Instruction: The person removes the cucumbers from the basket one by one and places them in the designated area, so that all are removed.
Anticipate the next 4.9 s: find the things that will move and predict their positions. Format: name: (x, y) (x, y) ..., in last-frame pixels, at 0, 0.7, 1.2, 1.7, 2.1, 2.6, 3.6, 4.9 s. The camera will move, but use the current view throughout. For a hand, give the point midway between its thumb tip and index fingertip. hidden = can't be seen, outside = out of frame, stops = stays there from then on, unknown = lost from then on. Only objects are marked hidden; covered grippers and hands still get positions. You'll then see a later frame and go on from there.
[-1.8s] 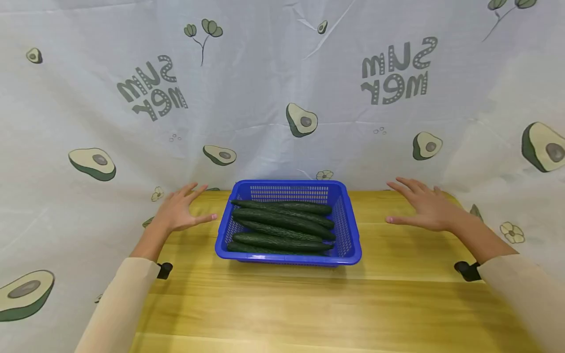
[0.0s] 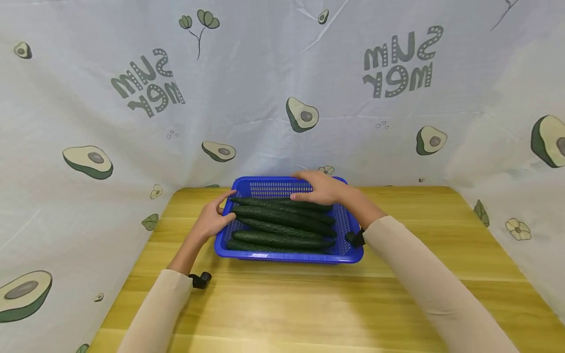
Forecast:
dark green cucumber: (287, 203) (285, 202) (285, 203) (283, 202) (284, 201) (290, 196) (305, 181) (393, 187)
right hand: (301, 186) (298, 201) (297, 203) (295, 203) (293, 201) (294, 195) (313, 180) (403, 188)

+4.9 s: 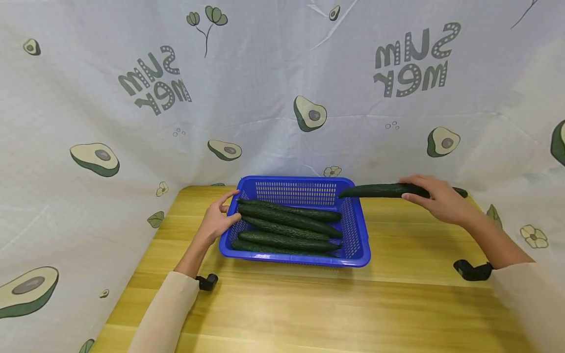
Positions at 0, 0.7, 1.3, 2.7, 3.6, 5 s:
dark green cucumber: (403, 190) (417, 202) (410, 208) (403, 203) stops
right hand: (414, 191) (426, 204) (416, 209) (395, 191) (328, 176) (297, 203)

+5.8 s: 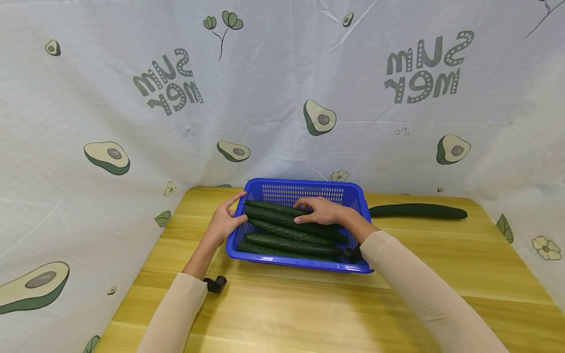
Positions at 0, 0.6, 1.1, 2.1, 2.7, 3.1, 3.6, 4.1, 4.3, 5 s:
dark green cucumber: (297, 213) (296, 204) (301, 191) (344, 192) (377, 195) (398, 198) (423, 204) (430, 210) (432, 211) (426, 222)
right hand: (304, 215) (303, 205) (309, 193) (352, 192) (383, 196) (403, 199) (433, 205) (439, 212) (438, 213) (425, 223)

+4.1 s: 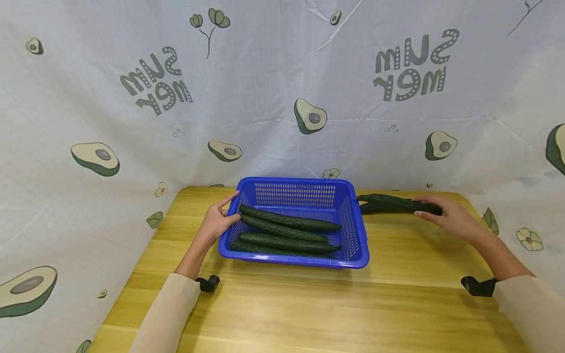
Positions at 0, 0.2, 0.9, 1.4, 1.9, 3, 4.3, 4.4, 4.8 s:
dark green cucumber: (418, 205) (421, 206) (415, 216) stops
right hand: (427, 207) (427, 208) (414, 218) (416, 210) (388, 192) (312, 186) (294, 220) stops

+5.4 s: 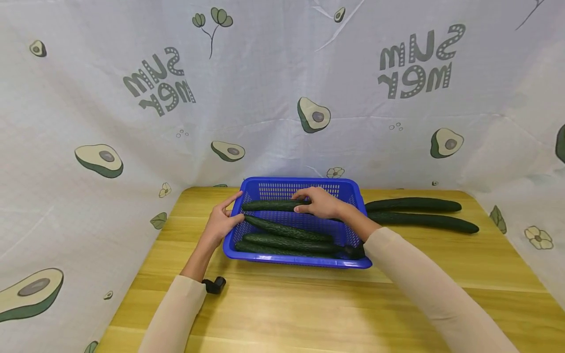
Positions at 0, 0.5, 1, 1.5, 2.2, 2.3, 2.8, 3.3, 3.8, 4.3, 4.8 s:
dark green cucumber: (296, 205) (300, 193) (328, 189) (352, 191) (391, 196) (400, 197) (432, 205) (430, 223) (426, 232) stops
right hand: (302, 205) (310, 193) (337, 189) (359, 191) (397, 197) (404, 198) (440, 205) (437, 225) (427, 231) (425, 226) (398, 209)

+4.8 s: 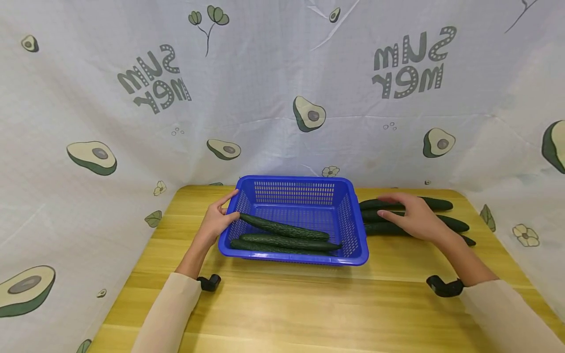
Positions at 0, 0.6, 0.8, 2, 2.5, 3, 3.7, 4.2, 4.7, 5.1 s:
bumpy dark green cucumber: (283, 229) (283, 229) (283, 229) (284, 230) (285, 230) (290, 227) (305, 210) (333, 205) (364, 208) (386, 210)
right hand: (391, 208) (345, 207) (333, 208) (295, 227) (297, 232) (300, 228) (319, 212) (347, 207) (377, 209) (400, 212)

